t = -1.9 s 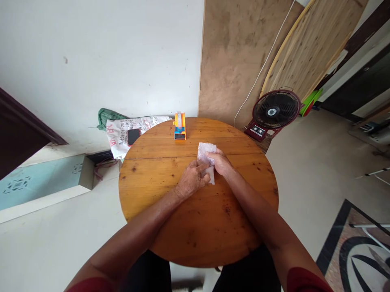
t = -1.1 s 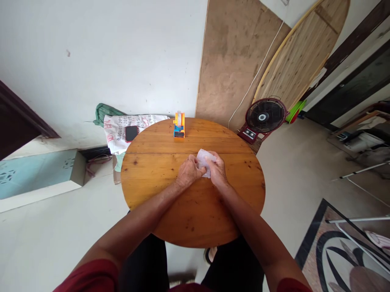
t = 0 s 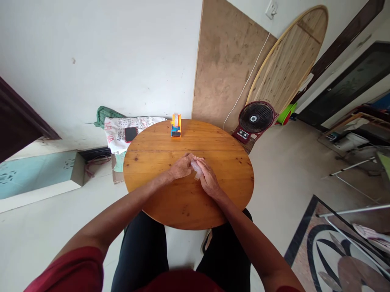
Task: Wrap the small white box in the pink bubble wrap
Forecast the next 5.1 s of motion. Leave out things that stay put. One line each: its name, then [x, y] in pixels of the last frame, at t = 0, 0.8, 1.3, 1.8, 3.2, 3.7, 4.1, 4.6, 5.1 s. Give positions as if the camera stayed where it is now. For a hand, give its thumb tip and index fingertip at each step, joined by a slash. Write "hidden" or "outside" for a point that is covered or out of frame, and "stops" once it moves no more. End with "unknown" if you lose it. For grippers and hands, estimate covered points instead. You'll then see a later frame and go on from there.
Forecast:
small white box with red logo: [196, 166] [194, 169] [195, 157] [196, 158] [199, 164] [199, 166] [197, 164] [195, 163] [194, 161]
pink bubble wrap sheet: [196, 167] [194, 169] [194, 156] [196, 156] [198, 163] [199, 164] [197, 162] [194, 162] [194, 159]
left hand: [192, 167]/[198, 162] [194, 173]/[203, 158] [195, 158]/[197, 153] [196, 156]/[202, 154] [200, 166]/[203, 159] [202, 169]/[203, 163] [200, 162]/[201, 159] [196, 158]/[199, 157] [194, 154]/[198, 154]
right hand: [201, 172]/[196, 159] [198, 178]/[193, 163] [195, 165]/[196, 147] [199, 156]/[198, 148] [205, 152]/[204, 153] [205, 154]/[204, 156] [203, 155]/[201, 158] [200, 159]/[195, 159] [199, 164]/[195, 160]

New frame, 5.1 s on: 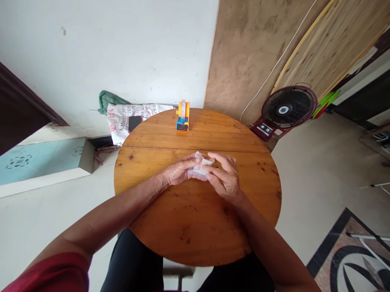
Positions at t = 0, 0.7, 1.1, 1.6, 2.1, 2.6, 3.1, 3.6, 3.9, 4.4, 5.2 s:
left hand: [202, 159]/[207, 158] [201, 157]/[203, 155] [201, 161]/[203, 156] [201, 163]/[202, 163] [200, 163]/[201, 162] [199, 164]/[201, 166] [195, 160]/[200, 156] [199, 162]/[201, 162] [199, 163]/[201, 165] [195, 158]/[196, 153] [199, 163]/[198, 157]
right hand: [207, 174]/[202, 168] [201, 173]/[203, 156] [200, 173]/[200, 160] [200, 174]/[202, 166] [200, 174]/[201, 164] [200, 174]/[201, 163] [198, 177]/[200, 158] stops

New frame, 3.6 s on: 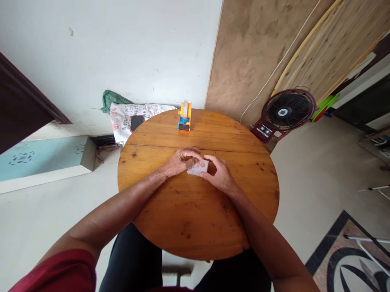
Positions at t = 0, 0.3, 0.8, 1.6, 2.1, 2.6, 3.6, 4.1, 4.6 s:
small white box with red logo: [199, 167] [200, 167] [199, 166] [199, 167] [199, 168] [203, 169] [203, 170] [205, 171] [206, 176]
pink bubble wrap sheet: [198, 167] [198, 167] [198, 166] [197, 167] [198, 168] [202, 169] [203, 169] [204, 170] [208, 172]
left hand: [200, 161]/[202, 161] [200, 162]/[202, 164] [196, 157]/[198, 152] [200, 162]/[199, 156] [201, 162]/[198, 158] [204, 164]/[202, 159] [201, 167]/[201, 155] [203, 168]/[203, 158] [205, 178]/[208, 156]
right hand: [201, 173]/[203, 157] [201, 172]/[202, 158] [201, 173]/[203, 158] [202, 174]/[203, 156] [202, 175]/[202, 156] [205, 176]/[203, 157] [207, 166]/[207, 163] [212, 162]/[209, 165] [220, 157]/[218, 159]

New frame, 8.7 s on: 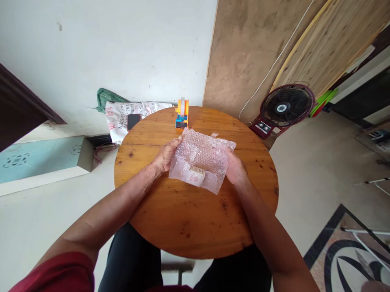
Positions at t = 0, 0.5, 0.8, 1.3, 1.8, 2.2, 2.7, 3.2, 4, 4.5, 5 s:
small white box with red logo: [196, 175] [197, 169] [197, 169] [197, 170] [200, 162] stops
pink bubble wrap sheet: [201, 161] [202, 160] [203, 159] [200, 157] [203, 155] [203, 155] [203, 154] [203, 155] [197, 166] stops
left hand: [184, 136]/[187, 141] [192, 144]/[186, 141] [190, 143]/[190, 134] [191, 148]/[191, 149] [195, 154]/[194, 145] [193, 151]/[191, 152] [196, 162]/[197, 152] [194, 167]/[192, 167] [193, 171]/[196, 167] [198, 171]/[203, 158] [194, 172]/[201, 155]
right hand: [226, 146]/[218, 147] [217, 153]/[214, 152] [221, 149]/[218, 153] [218, 151]/[218, 151] [222, 153]/[223, 147] [221, 154]/[222, 147] [221, 154]/[222, 147] [221, 155]/[221, 148] [222, 158]/[224, 142] [215, 160]/[212, 160] [217, 158]/[214, 162]

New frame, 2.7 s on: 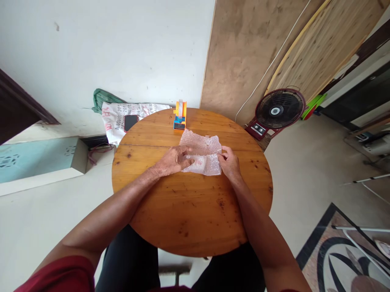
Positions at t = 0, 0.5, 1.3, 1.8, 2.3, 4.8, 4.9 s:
small white box with red logo: [197, 163] [197, 163] [198, 164] [199, 164] [198, 164] [234, 156] [234, 156]
pink bubble wrap sheet: [201, 154] [201, 155] [194, 166] [193, 166] stops
left hand: [194, 162]/[195, 153] [192, 167]/[191, 167] [191, 170]/[194, 167] [196, 170]/[201, 158] [192, 172]/[199, 156] [192, 170]/[189, 168] [192, 169]/[188, 168]
right hand: [218, 155]/[219, 148] [218, 155]/[218, 149] [219, 158]/[221, 143] [212, 160]/[210, 160] [214, 158]/[211, 162] [196, 186]/[188, 186] [190, 189]/[183, 187]

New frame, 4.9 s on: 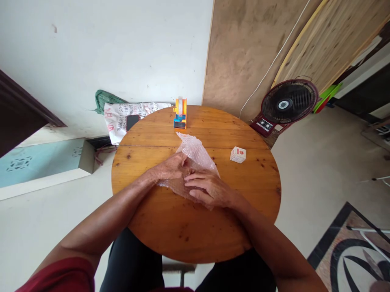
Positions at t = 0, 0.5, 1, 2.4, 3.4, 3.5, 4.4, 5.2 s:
pink bubble wrap sheet: [191, 166] [195, 167] [195, 168] [199, 172] stops
left hand: [193, 170]/[189, 168] [195, 171]/[198, 153] [194, 168]/[203, 163] [196, 169]/[197, 154] [200, 179]/[206, 158] [200, 182]/[206, 162] [197, 173]/[197, 156] [200, 191]/[208, 169]
right hand: [190, 192]/[183, 189] [205, 165]/[203, 155] [204, 165]/[204, 156] [210, 161]/[211, 151] stops

